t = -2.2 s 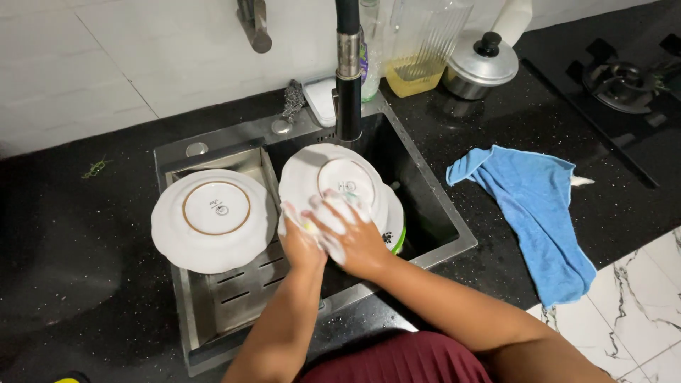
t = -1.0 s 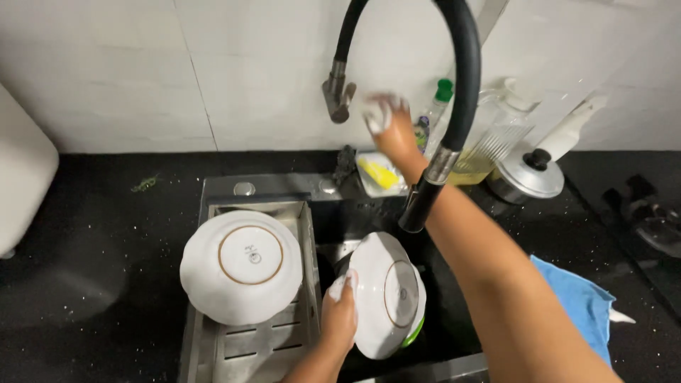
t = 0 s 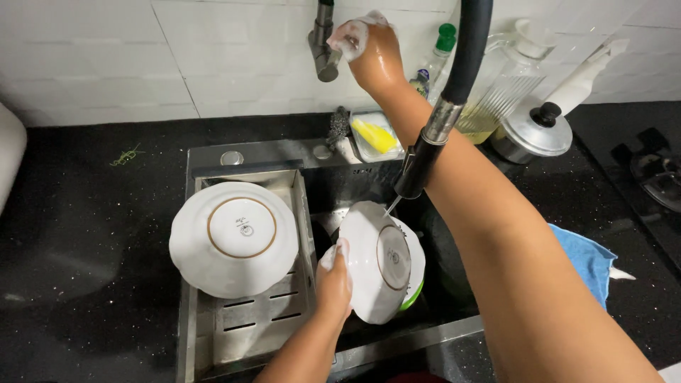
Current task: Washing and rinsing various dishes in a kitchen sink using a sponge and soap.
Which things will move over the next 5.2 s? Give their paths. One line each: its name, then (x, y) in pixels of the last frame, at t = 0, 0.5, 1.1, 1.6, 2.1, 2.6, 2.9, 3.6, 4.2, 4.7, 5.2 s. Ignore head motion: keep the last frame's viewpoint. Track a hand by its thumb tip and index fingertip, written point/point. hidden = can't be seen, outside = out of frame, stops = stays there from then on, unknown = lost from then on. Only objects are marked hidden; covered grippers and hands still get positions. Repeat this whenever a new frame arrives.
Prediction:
metal faucet handle: (333, 57) (333, 59) (333, 59) (333, 59) (333, 58) (334, 57) (334, 57) (338, 75) stops
right hand: (336, 41)/(338, 45) (354, 171)/(349, 174) (369, 218)/(381, 219) (367, 177)/(357, 168) (338, 47)/(337, 41) (341, 42)/(340, 43) (341, 41)/(340, 42) (367, 206)/(369, 189) (354, 208)/(362, 210) (358, 211)/(369, 186) (375, 199)/(384, 186)

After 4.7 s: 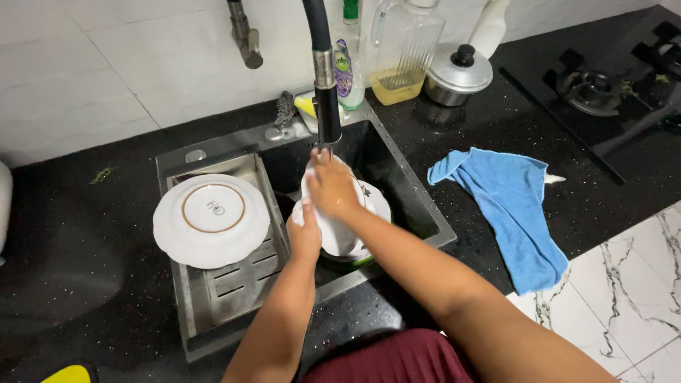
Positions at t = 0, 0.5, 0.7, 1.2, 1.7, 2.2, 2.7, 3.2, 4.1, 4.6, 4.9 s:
white plate with black floral pattern: (335, 211) (334, 207) (333, 209) (325, 203) (327, 204) (329, 197) (332, 190) (333, 196) (330, 197) (332, 189) (331, 186)
left hand: (307, 201)/(315, 202) (303, 202)/(312, 201) (303, 201)/(313, 198) (290, 201)/(303, 197) (292, 200)/(302, 196) (286, 197)/(297, 191) (295, 191)/(284, 182) (335, 182)/(331, 155) (326, 186)/(313, 165) (355, 170)/(338, 148) (364, 175)/(356, 158)
right hand: (313, 175)/(319, 151) (329, 163)/(337, 150) (313, 182)/(322, 162) (325, 189)/(335, 162) (317, 191)/(327, 163) (346, 150)/(336, 152) (376, 162)/(359, 166) (371, 164)/(357, 167) (373, 165)/(358, 168) (377, 164)/(362, 164) (379, 165)/(365, 164)

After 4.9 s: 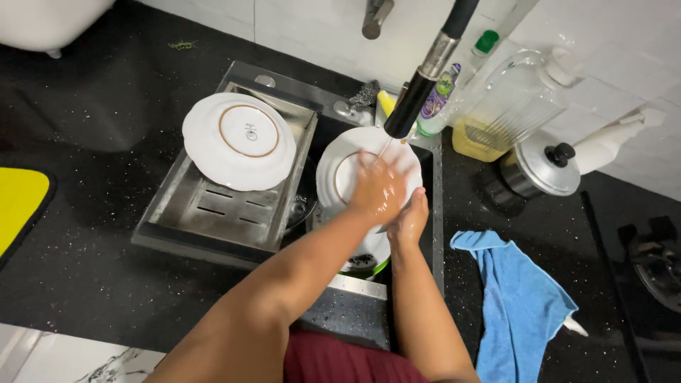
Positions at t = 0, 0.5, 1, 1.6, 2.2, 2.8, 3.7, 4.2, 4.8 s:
white plate with black floral pattern: (368, 178) (372, 171) (371, 171) (376, 172) (377, 176) (381, 168) (377, 185) (370, 186) (385, 190)
left hand: (403, 185)/(406, 168) (374, 144)/(347, 125) (383, 145)/(357, 128) (390, 152)/(374, 126) (408, 168)/(416, 147) (342, 139)/(344, 143) (337, 170)/(353, 175) (333, 173)/(347, 176) (340, 165)/(356, 170)
right hand: (422, 188)/(410, 180) (406, 185)/(398, 197) (401, 184)/(393, 195) (409, 187)/(398, 193) (427, 192)/(415, 187) (431, 191)/(416, 178) (370, 185)/(394, 165) (358, 190)/(373, 167) (436, 185)/(424, 180)

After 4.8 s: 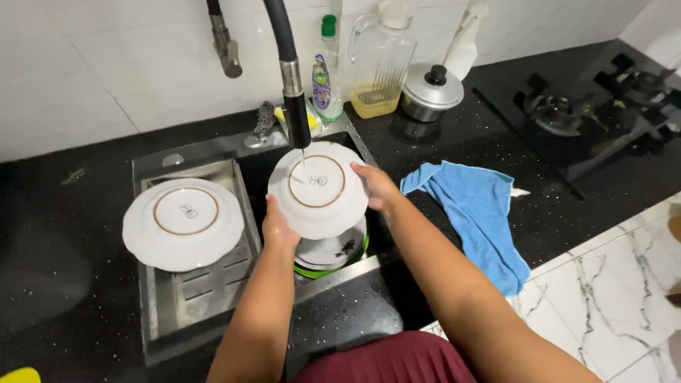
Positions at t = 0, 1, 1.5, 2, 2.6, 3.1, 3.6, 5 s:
white plate with black floral pattern: (318, 190) (311, 211) (306, 204) (303, 200) (289, 185) (322, 209) stops
left hand: (269, 195)/(285, 189) (273, 207)/(281, 202) (268, 204)/(275, 197) (267, 199)/(269, 192) (268, 197)/(258, 187) (283, 207)/(289, 201) (289, 205)/(294, 201) (288, 204)/(291, 198)
right hand: (353, 162)/(343, 163) (277, 188)/(277, 159) (270, 196)/(271, 168) (272, 195)/(276, 167) (292, 221)/(287, 199) (283, 190)/(280, 165) (300, 176)/(303, 175) (294, 176)/(289, 165)

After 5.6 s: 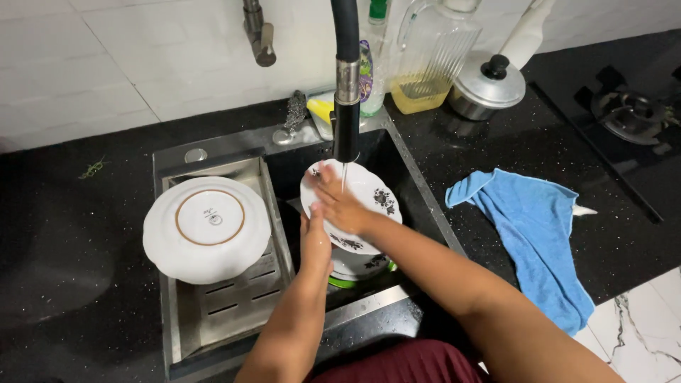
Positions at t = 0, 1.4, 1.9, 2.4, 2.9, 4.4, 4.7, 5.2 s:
white plate with black floral pattern: (351, 207) (342, 195) (337, 196) (356, 205) (338, 200) (382, 198) (383, 218) (359, 205)
left hand: (313, 208)/(317, 198) (305, 207)/(308, 198) (311, 206)/(306, 194) (308, 204)/(317, 194) (302, 205)/(305, 196) (329, 212)/(331, 201) (316, 204)/(333, 199) (309, 205)/(324, 202)
right hand: (316, 206)/(313, 178) (326, 235)/(313, 207) (346, 198)/(352, 163) (323, 224)/(306, 196) (348, 223)/(344, 194) (405, 233)/(404, 214) (425, 228)/(414, 225) (381, 192)/(394, 158)

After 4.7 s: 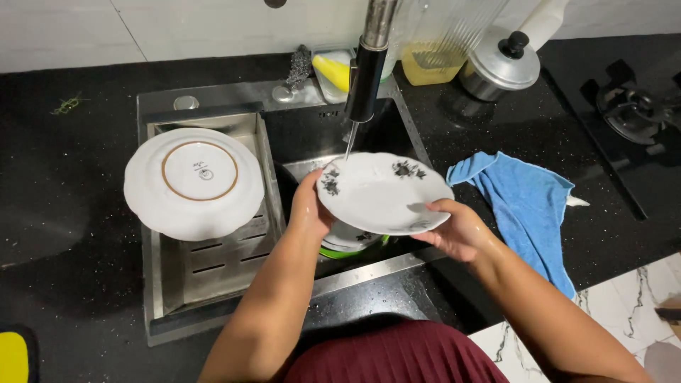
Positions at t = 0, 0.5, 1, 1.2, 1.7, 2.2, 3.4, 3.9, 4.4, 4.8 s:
white plate with black floral pattern: (384, 193) (360, 178) (357, 169) (350, 168) (377, 165) (362, 180) (214, 183) (205, 175) stops
left hand: (320, 170)/(336, 168) (312, 171)/(326, 171) (304, 168)/(320, 166) (305, 166)/(314, 159) (365, 159)/(369, 126) (344, 219)/(395, 195) (224, 232)/(257, 212) (308, 69)/(315, 32) unknown
right hand: (426, 204)/(414, 201) (384, 166)/(402, 133) (327, 218)/(310, 174) (358, 237)/(341, 199) (399, 226)/(392, 210) (404, 222)/(399, 218) (393, 223)/(390, 221) (394, 219)/(391, 217) (395, 220)/(389, 211) (377, 178)/(380, 154)

